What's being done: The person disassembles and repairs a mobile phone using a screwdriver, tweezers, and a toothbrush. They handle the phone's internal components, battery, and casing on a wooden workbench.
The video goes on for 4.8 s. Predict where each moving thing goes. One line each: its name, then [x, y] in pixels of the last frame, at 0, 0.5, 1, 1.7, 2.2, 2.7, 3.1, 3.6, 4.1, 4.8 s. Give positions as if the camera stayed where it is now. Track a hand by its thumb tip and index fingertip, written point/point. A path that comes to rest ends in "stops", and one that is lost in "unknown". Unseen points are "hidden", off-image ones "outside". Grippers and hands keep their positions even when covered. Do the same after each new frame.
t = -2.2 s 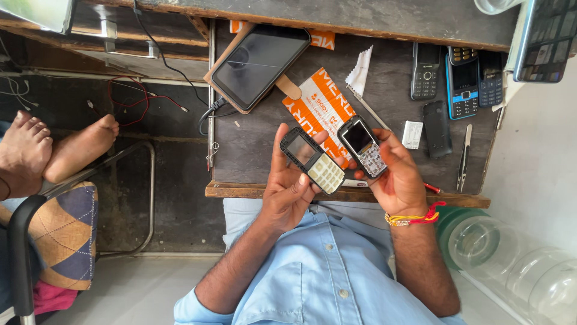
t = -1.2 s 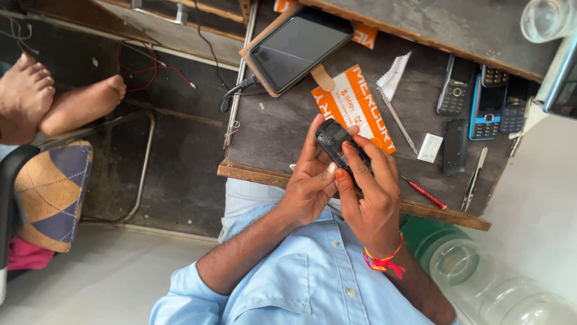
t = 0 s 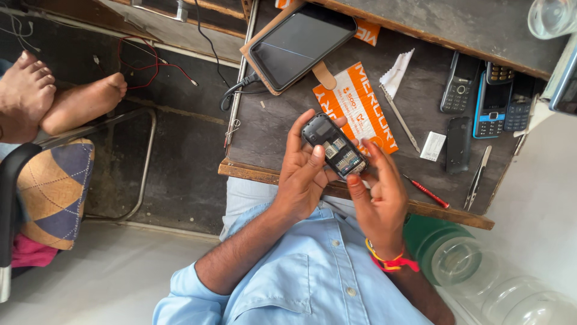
black keypad phone: [334, 146] [348, 164] [357, 168] [365, 179] [371, 184] [364, 187] [366, 190] [375, 198] [367, 177] [370, 170]
left hand: [319, 147]/[312, 110] [331, 174]/[324, 122] [339, 175]/[335, 127] [343, 183]/[351, 161] [354, 199]/[359, 179] [353, 197]/[351, 176] [362, 205]/[365, 181] [361, 210]/[367, 196] [354, 184]/[357, 162] [358, 173]/[364, 157]
right hand: [346, 175]/[366, 143] [375, 180]/[375, 177] [393, 181]/[402, 166] [372, 191]/[379, 175] [372, 195]/[377, 181] [373, 192]/[375, 179] [378, 200]/[380, 187] [385, 211]/[379, 192] [379, 185]/[385, 164] [375, 177]/[381, 156]

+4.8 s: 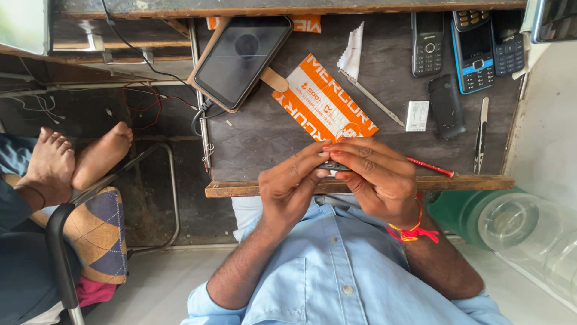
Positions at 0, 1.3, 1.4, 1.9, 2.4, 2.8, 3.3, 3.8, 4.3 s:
black keypad phone: [334, 165] [344, 163] [343, 160] [346, 165] [339, 164] [313, 145] stops
black phone back cover: [446, 107] [446, 107] [446, 107] [446, 107] [446, 107] [446, 107] [446, 107] [449, 99] [446, 94]
left hand: [326, 169]/[325, 153] [311, 173]/[309, 163] [315, 175]/[312, 163] [334, 179]/[328, 162] [335, 171]/[334, 152] [293, 141]/[301, 126] [280, 130]/[300, 110] [295, 127]/[314, 111] [289, 130]/[313, 105]
right hand: [338, 171]/[336, 150] [369, 166]/[369, 146] [368, 166]/[366, 149] [354, 171]/[357, 155] [344, 168]/[348, 151] [331, 163]/[334, 150] [343, 175]/[345, 163] [405, 124]/[408, 99] [404, 134]/[408, 104]

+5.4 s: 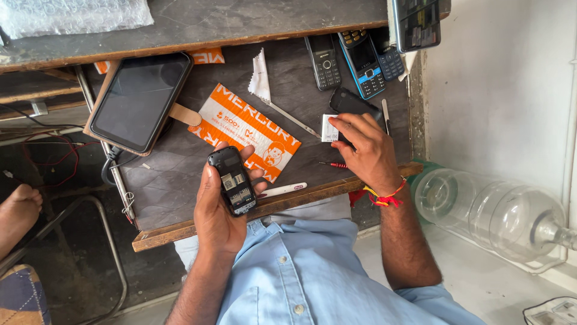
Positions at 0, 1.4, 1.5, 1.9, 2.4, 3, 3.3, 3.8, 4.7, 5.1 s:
black keypad phone: [233, 181] [238, 181] [238, 181] [239, 182] [244, 184] [249, 185] [248, 185] [250, 186] [247, 191] [244, 159]
white phone battery: [331, 128] [336, 156] [329, 157] [317, 153] [306, 162] [256, 190] [253, 186] [256, 185] [243, 203] hidden
left hand: [204, 169]/[225, 146] [211, 167]/[231, 145] [211, 167]/[233, 145] [210, 168]/[232, 144] [216, 170]/[240, 146] [222, 170]/[247, 150] [219, 170]/[248, 155] [219, 168]/[250, 158] [221, 173]/[246, 151] [234, 156]/[224, 123]
right hand: [333, 145]/[332, 119] [340, 144]/[333, 143] [337, 144]/[330, 144] [329, 163]/[310, 141] [308, 158]/[300, 140] [266, 177]/[259, 171] [264, 172]/[259, 168] [263, 172]/[258, 165] [248, 203]/[241, 190] [258, 190]/[252, 159]

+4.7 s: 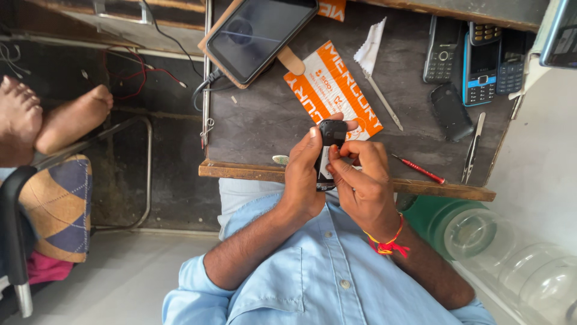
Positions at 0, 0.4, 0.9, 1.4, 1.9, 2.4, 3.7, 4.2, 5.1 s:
black keypad phone: [329, 153] [339, 122] [349, 101] [348, 97] [350, 97] [349, 99] [350, 106] [347, 97] [348, 104]
left hand: [311, 128]/[339, 116] [333, 114]/[331, 80] [343, 101]/[342, 81] [339, 100]/[340, 92] [339, 98]/[342, 87] [340, 97]/[342, 87] [340, 104]/[346, 99] [336, 95]/[337, 84] [337, 104]/[343, 95]
right hand: [328, 165]/[328, 150] [342, 156]/[345, 124] [367, 113]/[355, 98] [361, 106]/[352, 95] [358, 111]/[348, 95] [358, 111]/[346, 96] [358, 117]/[346, 102] [355, 110]/[345, 93] [354, 116]/[341, 107]

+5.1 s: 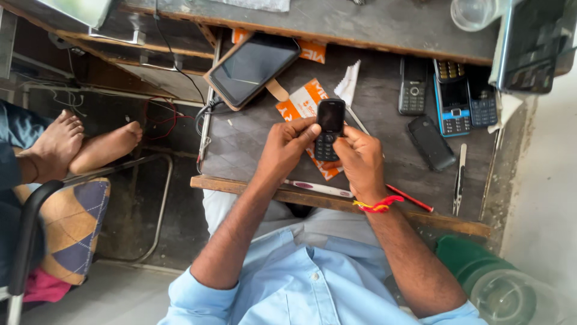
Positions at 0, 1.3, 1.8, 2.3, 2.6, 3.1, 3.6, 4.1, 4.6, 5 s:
black keypad phone: [329, 130] [350, 67] [360, 58] [358, 64] stops
left hand: [319, 129]/[326, 124] [334, 77]/[339, 69] [343, 61]/[353, 57] [343, 65]/[349, 58] [343, 64]/[350, 56] [339, 65]/[348, 60] [341, 66]/[350, 58] [333, 62]/[345, 57] stops
right hand: [334, 141]/[324, 133] [356, 91]/[343, 81] [368, 74]/[359, 55] [365, 79]/[363, 55] [366, 78]/[360, 59] [365, 82]/[364, 64] stops

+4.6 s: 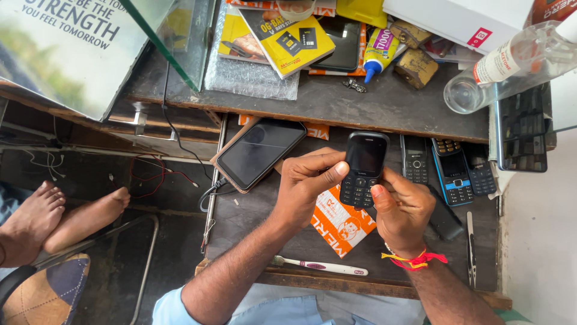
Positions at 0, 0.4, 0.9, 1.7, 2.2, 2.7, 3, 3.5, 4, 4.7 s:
black keypad phone: [363, 169] [365, 170] [365, 170] [365, 171] [364, 170] [363, 162] [364, 172] [359, 160] [335, 169] [348, 168]
left hand: [345, 169]/[356, 160] [347, 172]/[356, 161] [348, 174]/[356, 162] [346, 174]/[355, 161] [346, 171]/[355, 160] [346, 171]/[354, 160] [347, 172]/[356, 160] [354, 174]/[355, 141] [317, 148]/[345, 134] [336, 160]/[359, 144]
right hand: [375, 187]/[372, 163] [375, 185]/[372, 164] [377, 184]/[370, 166] [376, 184]/[370, 164] [375, 184]/[370, 164] [377, 183]/[371, 163] [377, 185]/[372, 163] [357, 186]/[370, 161] [361, 184]/[357, 168] [360, 189]/[352, 180]

